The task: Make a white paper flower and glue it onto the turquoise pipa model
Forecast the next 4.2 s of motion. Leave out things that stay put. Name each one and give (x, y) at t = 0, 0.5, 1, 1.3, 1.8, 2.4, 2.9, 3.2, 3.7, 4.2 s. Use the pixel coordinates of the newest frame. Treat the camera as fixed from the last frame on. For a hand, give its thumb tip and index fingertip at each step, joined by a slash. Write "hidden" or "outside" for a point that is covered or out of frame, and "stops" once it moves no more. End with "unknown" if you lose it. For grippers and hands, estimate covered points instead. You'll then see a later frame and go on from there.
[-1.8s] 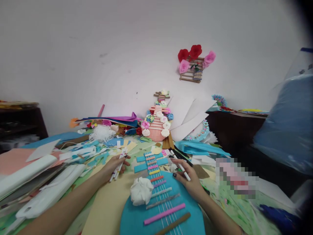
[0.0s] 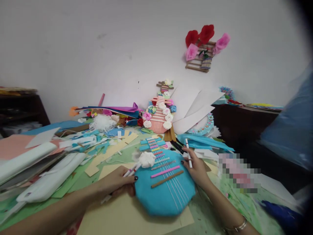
bunch of white markers: (122, 179) (129, 184) (132, 191) (129, 181) (125, 172) (133, 165) (121, 152) (123, 159) (124, 161) (122, 165)
white marker with dark red band: (189, 154) (180, 184) (165, 190) (163, 183) (156, 163) (149, 154) (130, 145) (130, 153) (129, 159) (134, 165)
white marker with yellow band and red tip: hidden hidden hidden hidden hidden hidden (155, 137) (150, 157) (149, 162) (150, 170)
left hand: (139, 175)/(130, 186) (136, 183)/(143, 180) (136, 190)/(139, 200) (137, 184)/(129, 201) (138, 164)/(136, 183) (140, 168)/(140, 180) (128, 149)/(129, 158) (132, 158)/(134, 167) (135, 162)/(131, 179) (131, 167)/(120, 178)
right hand: (184, 161)/(182, 149) (178, 178)/(166, 172) (157, 186)/(150, 188) (156, 178)/(149, 183) (146, 157)/(148, 166) (155, 140)/(159, 143) (154, 140)/(158, 144) (139, 148)/(138, 158) (136, 153)/(140, 162) (134, 163)/(140, 173)

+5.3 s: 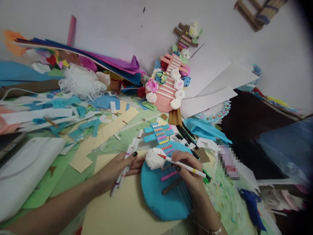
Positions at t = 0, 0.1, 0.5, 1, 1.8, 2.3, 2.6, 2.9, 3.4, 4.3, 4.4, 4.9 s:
turquoise paper pipa model: (166, 176) (167, 176) (166, 176) (166, 179) (171, 173) (172, 174) (170, 175) (171, 172) stops
bunch of white markers: (122, 170) (123, 168) (124, 167) (128, 167) (133, 181) (135, 202) (133, 198) (131, 195) (128, 191) (129, 193) (130, 193) (131, 190)
white marker with dark red band: (132, 153) (132, 152) (134, 151) (137, 151) (146, 174) (153, 206) (150, 202) (147, 197) (143, 192) (144, 194) (146, 195) (146, 189)
white marker with yellow band and red tip: (183, 166) (184, 167) (180, 170) (187, 171) (184, 174) (187, 179) (203, 181) (242, 188) (194, 175) (244, 201) (251, 204) (235, 209)
left hand: (140, 152)/(141, 158) (141, 153)/(139, 162) (139, 153)/(132, 164) (145, 162)/(144, 162) (148, 180)/(149, 173) (146, 190)/(143, 202) (146, 188)/(141, 202) (145, 186)/(139, 199) (145, 184)/(139, 198) (144, 184)/(139, 197) (145, 183)/(139, 196) (146, 180)/(140, 193)
right hand: (179, 165)/(175, 164) (179, 165)/(177, 164) (175, 169)/(174, 166) (186, 170)/(182, 166) (169, 167)/(172, 162) (174, 172)/(175, 166) (183, 173)/(191, 167) (210, 172)/(236, 175) (177, 173)/(181, 168) (208, 181)/(229, 190) (221, 186)/(250, 200) unknown

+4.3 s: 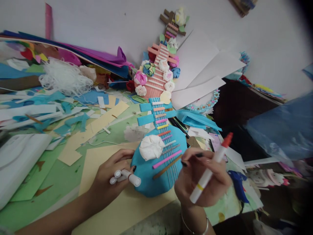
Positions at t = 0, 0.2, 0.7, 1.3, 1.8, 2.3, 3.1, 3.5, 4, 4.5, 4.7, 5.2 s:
bunch of white markers: (116, 178) (117, 177) (118, 174) (112, 171) (107, 175) (105, 181) stops
white marker with dark red band: (132, 178) (133, 178) (133, 173) (126, 170) (123, 174) (123, 184) (123, 185) (123, 184) (124, 187) (123, 185) (123, 189) (123, 185)
white marker with yellow band and red tip: (211, 168) (216, 170) (202, 175) (185, 182) (175, 182) (173, 184) (176, 190) (176, 190) (176, 191) (175, 191) (173, 187) (175, 192)
left hand: (132, 169)/(127, 180) (132, 168)/(126, 179) (133, 165)/(127, 177) (128, 164)/(121, 176) (127, 164)/(120, 177) (126, 166)/(121, 178) stops
right hand: (185, 158)/(198, 160) (196, 161)/(214, 165) unknown

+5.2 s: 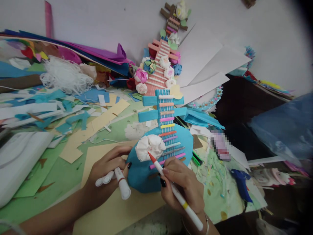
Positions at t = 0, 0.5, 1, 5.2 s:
white marker with dark red band: (122, 183) (121, 184) (121, 189) hidden
white marker with yellow band and red tip: (175, 191) (174, 189) (181, 196) (180, 197)
right hand: (164, 177)/(162, 176) (162, 175)/(160, 175) (171, 182)/(168, 178) (161, 177)/(158, 170)

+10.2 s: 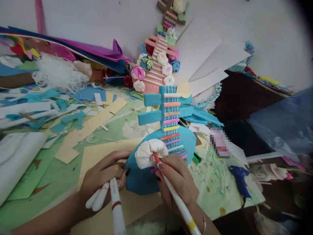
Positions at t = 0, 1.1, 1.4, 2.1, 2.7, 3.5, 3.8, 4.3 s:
turquoise paper pipa model: (161, 155) (160, 154) (161, 155) (146, 150) (139, 148) (149, 165) (149, 166) (149, 163)
bunch of white markers: (98, 198) (98, 195) (97, 196) (90, 142) (77, 130) (77, 159) (75, 165) (75, 163)
white marker with dark red band: (117, 206) (116, 203) (117, 204) (98, 133) (84, 124) (89, 153) (87, 158) (88, 157)
white marker with yellow band and red tip: (177, 196) (176, 197) (174, 196) (182, 193) (171, 188) (166, 165) (160, 165) (173, 159)
left hand: (124, 169)/(120, 183) (125, 169)/(119, 183) (124, 171)/(121, 183) (116, 143)/(109, 149) (109, 135)/(98, 138) (116, 152)/(105, 164) (115, 154)/(107, 168) (115, 155)/(104, 168)
right hand: (162, 176)/(158, 168) (161, 180)/(159, 172) (159, 180)/(157, 171) (168, 172)/(165, 167) (162, 169)/(159, 162) (151, 154)/(153, 157) (148, 153)/(146, 158) (164, 150)/(164, 156)

